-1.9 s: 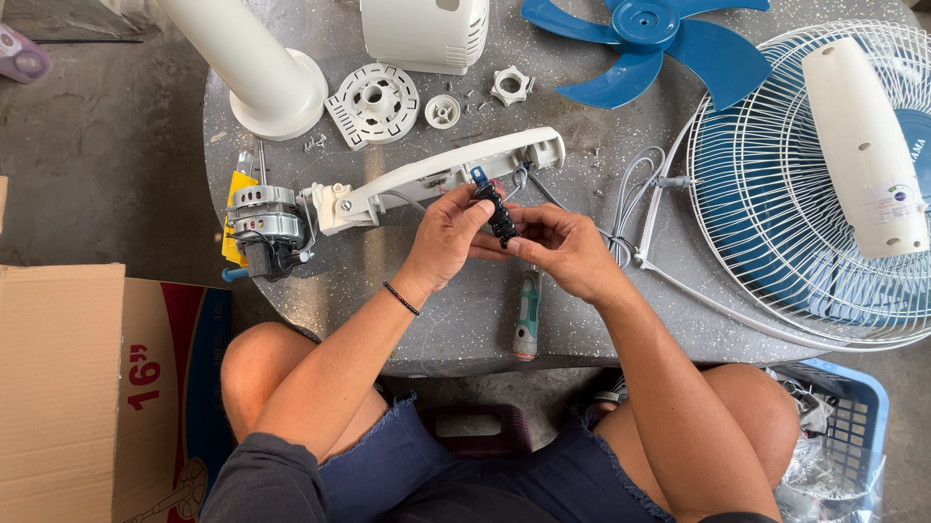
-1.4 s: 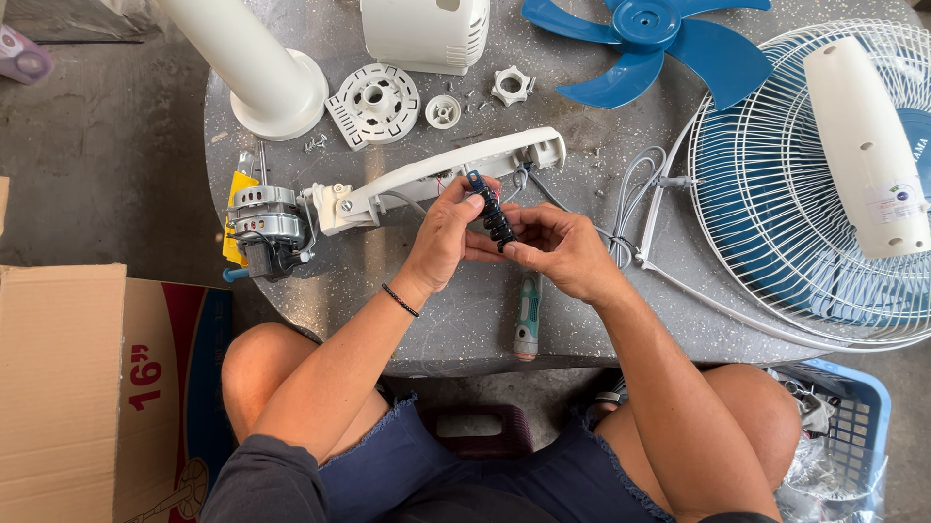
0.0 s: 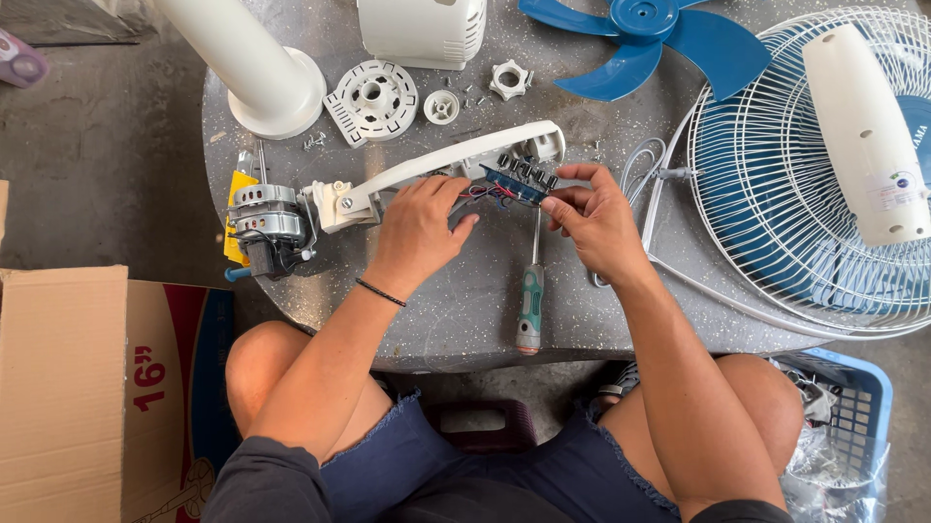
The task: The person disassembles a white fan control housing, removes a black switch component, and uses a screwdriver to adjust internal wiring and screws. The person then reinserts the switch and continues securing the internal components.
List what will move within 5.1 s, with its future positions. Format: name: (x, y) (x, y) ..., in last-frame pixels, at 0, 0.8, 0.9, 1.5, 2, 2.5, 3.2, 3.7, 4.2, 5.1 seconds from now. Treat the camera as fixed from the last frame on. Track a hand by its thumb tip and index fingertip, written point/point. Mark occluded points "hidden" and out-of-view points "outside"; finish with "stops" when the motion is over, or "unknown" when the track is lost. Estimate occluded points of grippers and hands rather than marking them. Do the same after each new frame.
black switch on blue circuit board: (518, 179) (495, 179) (495, 178) (495, 175) (499, 165) (494, 163) (499, 160) (497, 158) stops
left hand: (472, 219)/(467, 185) (470, 198)/(459, 181) (472, 197)/(462, 178) (451, 193)/(448, 141) (457, 189)/(452, 173) (456, 185)/(452, 171) (457, 180)/(455, 171) (457, 180)/(455, 172) (458, 181)/(454, 171) (454, 177)/(448, 150)
right hand: (546, 202)/(556, 173) (533, 178)/(530, 170) (530, 178)/(528, 169) (539, 165)/(524, 160) (536, 160)/(529, 148) (531, 163)/(532, 148) (522, 188)/(529, 175) (514, 193)/(517, 177) (512, 193)/(513, 158) (511, 187)/(516, 162)

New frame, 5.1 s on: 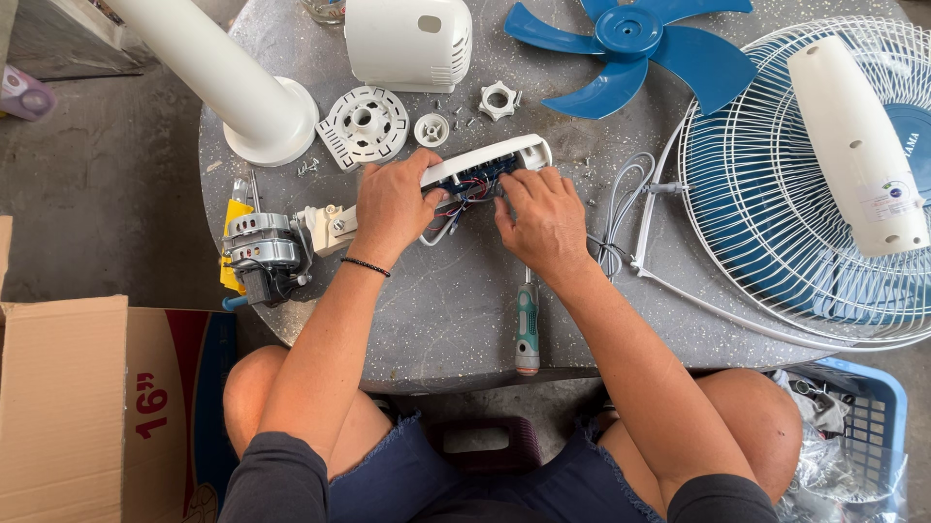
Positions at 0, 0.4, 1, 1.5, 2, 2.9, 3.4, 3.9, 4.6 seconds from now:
green-handled screwdriver: (528, 307) (528, 307) (528, 307) (528, 307) (528, 307) (528, 307) (528, 307) (545, 359) (505, 459)
small metal screw: hidden hidden hidden hidden hidden (528, 284) (543, 320) (448, 328) (427, 381)
left hand: (445, 195)/(438, 170) (444, 188)/(440, 167) (448, 194)/(445, 173) (446, 198)/(445, 167) (436, 195)/(430, 158) (517, 292)/(536, 292) (522, 308)/(537, 308) (435, 334)/(441, 329) (414, 383)/(429, 376)
right hand: (500, 204)/(504, 179) (517, 202)/(516, 181) (640, 186)/(640, 172) (613, 176)/(617, 167) (602, 179)/(607, 172) (528, 298)/(531, 282) (546, 334)/(562, 313) (552, 394)/(559, 344) (513, 500)/(514, 455)

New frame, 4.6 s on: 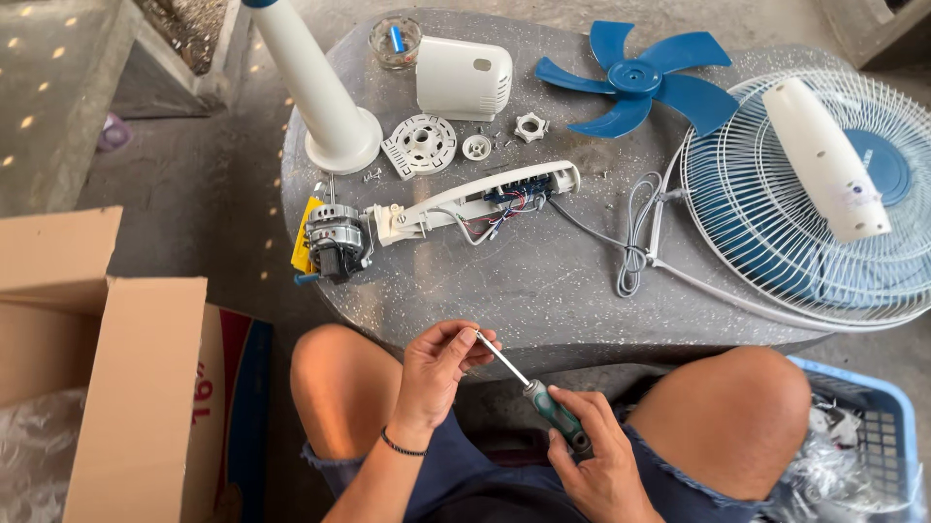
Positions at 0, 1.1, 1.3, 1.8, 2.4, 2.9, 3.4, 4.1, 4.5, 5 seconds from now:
white fan control housing with motor: (474, 193) (474, 193) (474, 193) (490, 186) stops
green-handled screwdriver: (543, 400) (585, 311) (578, 314) (547, 283) (535, 267) (535, 262) (531, 257) (523, 253) stops
small metal screw: (476, 333) (555, 230) (552, 233) (512, 221) (501, 207) hidden hidden hidden hidden hidden
left hand: (465, 333)/(477, 328) (448, 248)/(444, 235) (455, 216)/(456, 186) (488, 214)/(498, 171) (491, 208)/(500, 177) stops
right hand: (550, 435)/(552, 390) (591, 342)/(594, 310) (585, 348)/(589, 316) (552, 306)/(557, 282) (539, 291)/(545, 268) (536, 283)/(544, 261) (523, 280)/(540, 253) (518, 265)/(534, 283) (519, 258)/(524, 284) (508, 270)/(539, 266)

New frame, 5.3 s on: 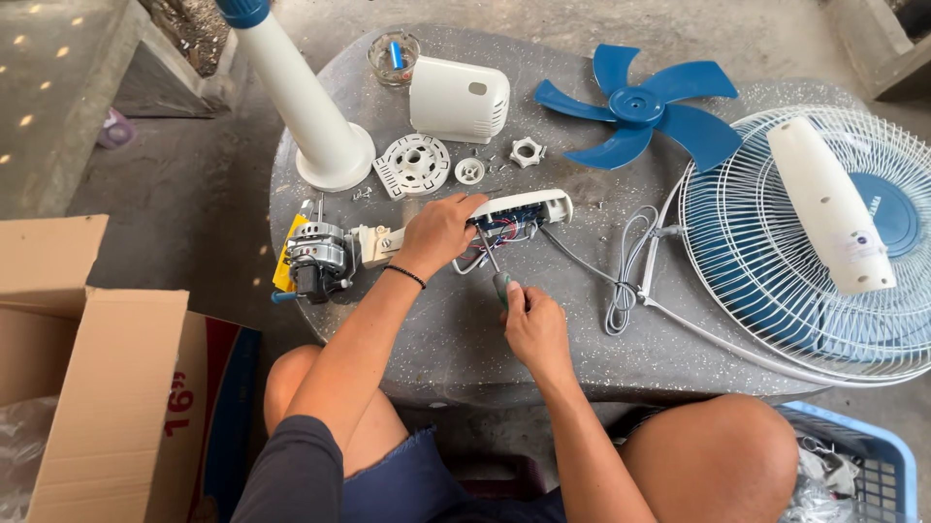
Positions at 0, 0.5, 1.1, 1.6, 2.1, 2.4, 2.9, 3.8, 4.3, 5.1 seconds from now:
white fan control housing with motor: (474, 215) (485, 207) (483, 208) (484, 204) (487, 205) (489, 200) (470, 219) stops
green-handled screwdriver: (502, 283) (504, 282) (501, 282) (666, 257) (664, 230) (657, 230) (657, 276) (621, 290) (612, 291) (633, 266)
small metal screw: hidden hidden hidden hidden hidden (624, 197) (565, 213) (533, 240) (529, 249) (575, 195)
left hand: (470, 230)/(481, 201) (479, 225)/(492, 199) (475, 223)/(488, 198) (476, 222)/(489, 195) (479, 221)/(490, 195) (479, 221)/(492, 192) (533, 236)/(544, 210) (523, 247)/(530, 237) (523, 257)/(530, 246) (526, 268)/(505, 189)
right hand: (507, 285)/(511, 308) (498, 291)/(522, 295) (491, 292)/(518, 287) (663, 272)/(681, 255) (662, 239)/(673, 226) (655, 239)/(668, 227) (660, 299)/(681, 267) (627, 311)/(641, 283) (622, 314)/(629, 288) (630, 285)/(652, 266)

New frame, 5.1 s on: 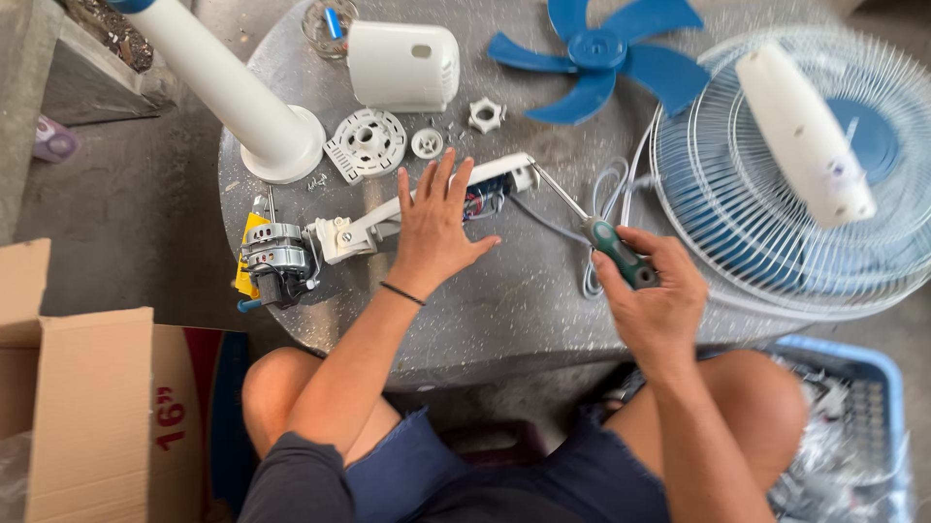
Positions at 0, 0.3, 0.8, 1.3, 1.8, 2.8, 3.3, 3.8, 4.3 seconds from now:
white fan control housing with motor: (436, 193) (457, 185) (467, 179) (464, 180) stops
green-handled screwdriver: (602, 234) (566, 256) (556, 245) (553, 240) (545, 236) stops
small metal screw: (534, 163) (529, 190) hidden hidden hidden hidden hidden hidden hidden
left hand: (497, 244)/(465, 161) (490, 220)/(473, 171) (488, 217)/(489, 170) (488, 220)/(490, 172) (487, 220)/(489, 172) (484, 219)/(492, 172) (484, 219)/(491, 173) (482, 217)/(491, 172) (481, 216)/(488, 160)
right hand: (600, 255)/(621, 232) (562, 272)/(585, 257) (550, 261)/(571, 248) (546, 255)/(567, 243) (539, 251)/(565, 257) (529, 255)/(572, 247) (537, 251)/(570, 245) (540, 241)/(568, 243) (542, 252)/(565, 242)

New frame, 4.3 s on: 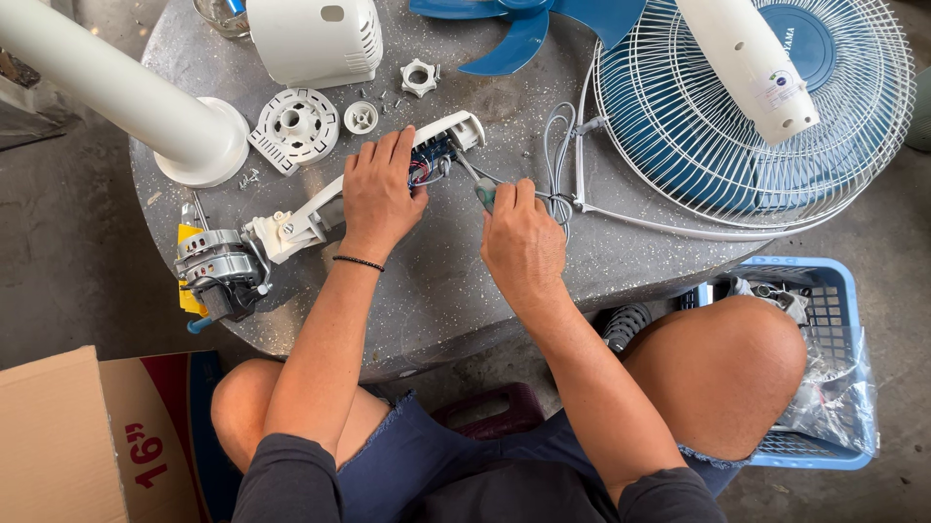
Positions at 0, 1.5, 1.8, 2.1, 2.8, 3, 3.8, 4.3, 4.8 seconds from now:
green-handled screwdriver: (486, 192) (486, 193) (485, 192) (487, 193) (489, 192) (488, 193) (485, 198) (486, 218) (434, 239)
left hand: (416, 190)/(409, 128) (381, 190)/(368, 161) (380, 187)/(368, 164) (374, 175)/(371, 163) (375, 177)/(374, 165) (375, 176)/(373, 164) (372, 175)/(374, 167) (371, 181)/(378, 165) (373, 180)/(374, 173)
right hand: (483, 215)/(504, 201) (481, 212)/(501, 193) (480, 206)/(502, 197) (482, 209)/(506, 198) (483, 209)/(507, 206) (484, 207)/(506, 209) (477, 218)/(507, 197) (481, 238)/(507, 220) (433, 258)/(451, 236)

